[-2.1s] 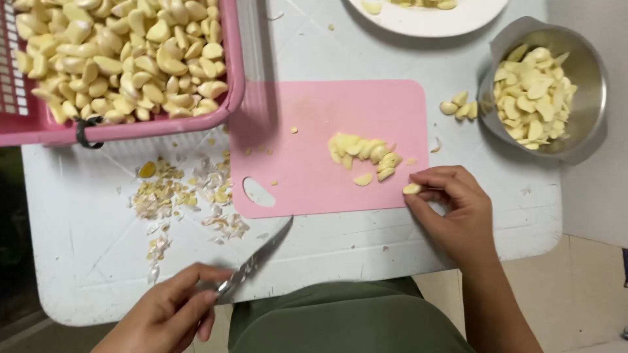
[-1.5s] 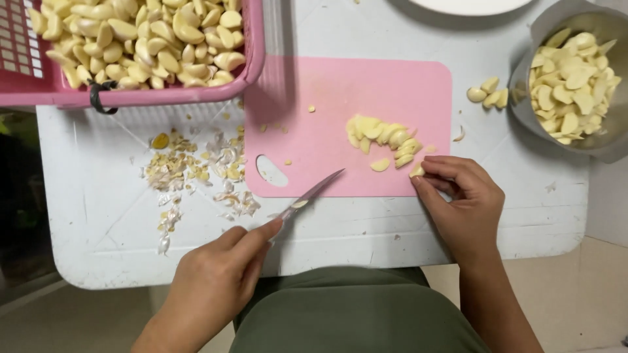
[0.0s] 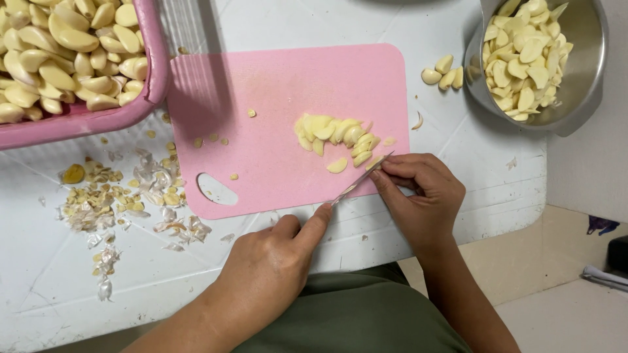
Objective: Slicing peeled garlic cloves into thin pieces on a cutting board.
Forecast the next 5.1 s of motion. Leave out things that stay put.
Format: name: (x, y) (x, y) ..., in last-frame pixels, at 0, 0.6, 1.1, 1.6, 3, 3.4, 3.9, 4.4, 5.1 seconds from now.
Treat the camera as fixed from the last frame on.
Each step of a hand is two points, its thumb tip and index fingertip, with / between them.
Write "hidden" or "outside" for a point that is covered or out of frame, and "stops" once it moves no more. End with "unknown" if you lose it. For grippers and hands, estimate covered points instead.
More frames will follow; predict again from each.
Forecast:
left hand: (294, 246)/(326, 207) (287, 249)/(324, 205) (289, 246)/(322, 203) (290, 247)/(324, 208) (292, 242)/(324, 204) (286, 248)/(320, 206) (292, 242)/(324, 203) (291, 235)/(329, 194) (289, 248)/(320, 208)

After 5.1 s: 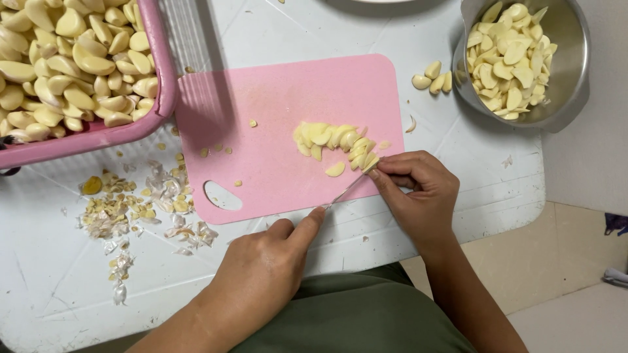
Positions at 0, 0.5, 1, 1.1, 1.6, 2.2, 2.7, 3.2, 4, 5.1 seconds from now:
small kitchen knife: (342, 193) (344, 190) (347, 183) (344, 185) (343, 193) (347, 188) (351, 182) (343, 194) (350, 186) (341, 196)
left hand: (291, 249)/(319, 210) (290, 245)/(322, 206) (296, 234)/(326, 196) (297, 237)/(323, 198) (290, 249)/(321, 210) (292, 244)/(324, 204) (298, 235)/(332, 194) (291, 250)/(320, 212) (296, 240)/(329, 200) (288, 250)/(318, 213)

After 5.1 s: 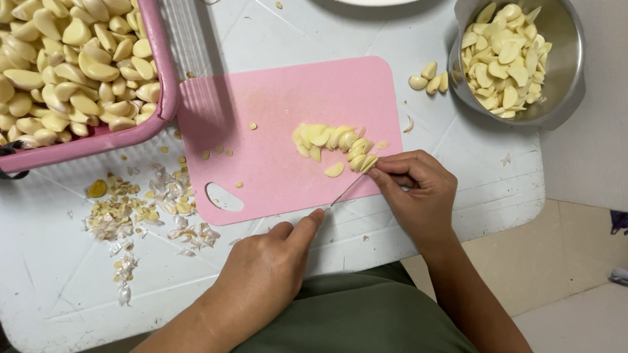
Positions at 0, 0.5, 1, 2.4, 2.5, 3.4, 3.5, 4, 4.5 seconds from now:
small kitchen knife: (341, 195) (345, 190) (353, 178) (349, 184) (352, 182) (335, 194) (335, 195) (341, 211) (257, 173)
peeled garlic clove: (371, 166) (370, 166) (370, 164) (371, 164) (371, 165) (396, 162) (463, 126) hidden hidden
plump peeled garlic clove: (417, 82) (417, 82) (417, 82) (417, 82) (417, 82) (417, 82) (417, 82) (368, 97) (306, 116)
left hand: (289, 249)/(317, 213) (295, 242)/(323, 206) (301, 228)/(333, 191) (300, 238)/(330, 200) (302, 236)/(332, 198) (309, 229)/(316, 209) (305, 228)/(320, 212) (305, 241)/(322, 226) (242, 229)/(243, 200)
right hand: (369, 171)/(377, 166) (370, 170)/(377, 167) (370, 171)/(378, 166) (370, 170)/(378, 166) (370, 170)/(377, 167) (387, 169)/(397, 158) (453, 130)/(475, 120) (433, 105)/(414, 70) (310, 126)/(304, 116)

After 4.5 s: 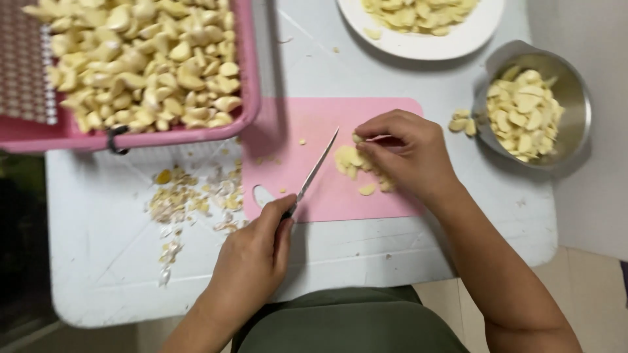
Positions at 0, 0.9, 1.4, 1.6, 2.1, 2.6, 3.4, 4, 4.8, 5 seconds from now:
small kitchen knife: (308, 180) (288, 170) (290, 163) (288, 168) (285, 214) (373, 203) (379, 207) (404, 208) (244, 182) (240, 181)
plump peeled garlic clove: (358, 138) (310, 140) (308, 139) (318, 140) (382, 155) (413, 192) (408, 192) (460, 190) (434, 184) (420, 190)
left hand: (287, 228)/(292, 202) (258, 227)/(273, 191) (268, 211)/(276, 194) (262, 220)/(272, 199) (251, 243)/(270, 234) (338, 239)/(352, 216) (338, 247)/(358, 216) (375, 230)/(387, 221) (219, 237)/(232, 209) (210, 241)/(224, 209)
right hand: (360, 146)/(358, 137) (316, 143)/(313, 140) (316, 143)/(311, 135) (324, 147)/(317, 126) (392, 157)/(377, 143) (411, 202)/(418, 184) (404, 200)/(414, 194) (458, 190)/(466, 185) (428, 188)/(442, 178) (416, 197)/(427, 184)

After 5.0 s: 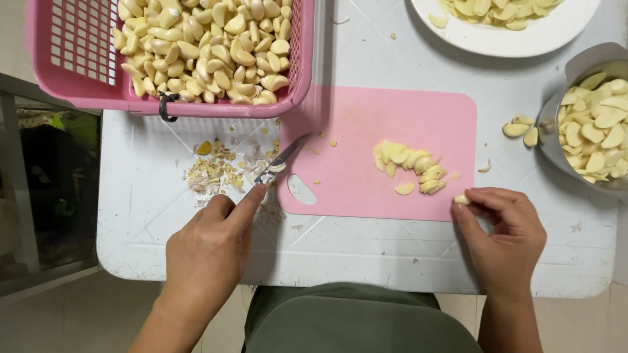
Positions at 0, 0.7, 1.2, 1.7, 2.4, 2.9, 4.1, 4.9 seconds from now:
small kitchen knife: (276, 165) (427, 200) (429, 213) (419, 212) (418, 207) (422, 209) (413, 204) (420, 207)
plump peeled garlic clove: (461, 199) (450, 198) (451, 202) (452, 200) (448, 195) stops
left hand: (240, 219)/(258, 190) (381, 235)/(401, 211) (380, 245)/(405, 222) (362, 251)/(392, 220) (365, 245)/(397, 213) (363, 249)/(400, 220) (361, 245)/(392, 213) (367, 245)/(398, 217)
right hand: (456, 206)/(470, 193) (445, 205)/(458, 200) (445, 206)/(458, 204) (448, 207)/(460, 200) (443, 201)/(455, 195) (446, 202)/(454, 199) (440, 197)/(452, 190) (442, 201)/(453, 197)

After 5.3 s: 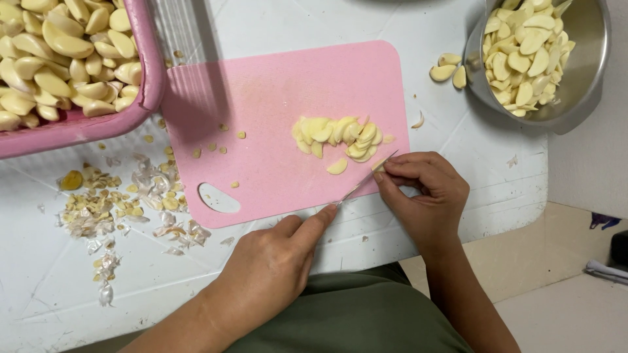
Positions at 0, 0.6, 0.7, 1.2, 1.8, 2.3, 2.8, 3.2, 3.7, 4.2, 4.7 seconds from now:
left hand: (307, 245)/(333, 206) (302, 247)/(330, 206) (305, 247)/(333, 202) (307, 237)/(336, 195) (306, 246)/(334, 204) (310, 242)/(337, 199) (299, 246)/(332, 204) (299, 241)/(335, 195) (301, 250)/(328, 211) (305, 246)/(332, 204) (293, 248)/(331, 205)

